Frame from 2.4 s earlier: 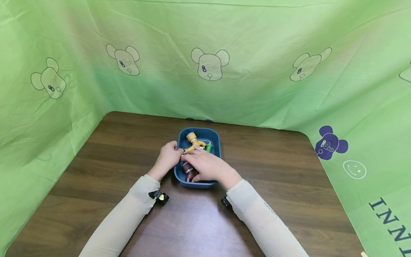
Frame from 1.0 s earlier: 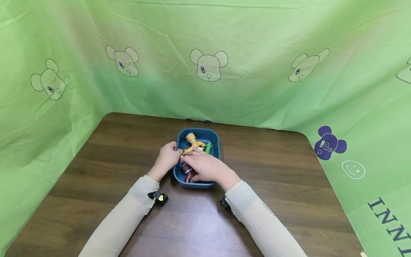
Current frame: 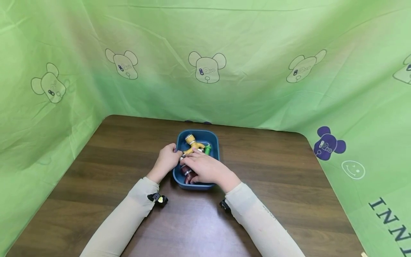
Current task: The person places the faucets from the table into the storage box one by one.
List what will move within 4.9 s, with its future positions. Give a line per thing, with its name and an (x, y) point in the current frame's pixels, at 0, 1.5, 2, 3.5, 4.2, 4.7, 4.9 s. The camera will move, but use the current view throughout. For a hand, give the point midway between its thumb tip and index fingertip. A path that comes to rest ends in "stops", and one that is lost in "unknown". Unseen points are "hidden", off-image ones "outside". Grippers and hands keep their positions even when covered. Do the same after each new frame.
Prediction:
right hand: (197, 173) (200, 170) (204, 169) (215, 167) (223, 166) (228, 166) (230, 166)

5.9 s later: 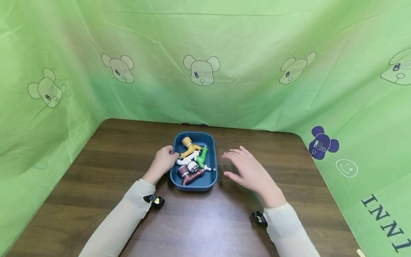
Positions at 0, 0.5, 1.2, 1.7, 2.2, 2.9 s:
right hand: (234, 165) (239, 162) (242, 161) (244, 160) (246, 159) unknown

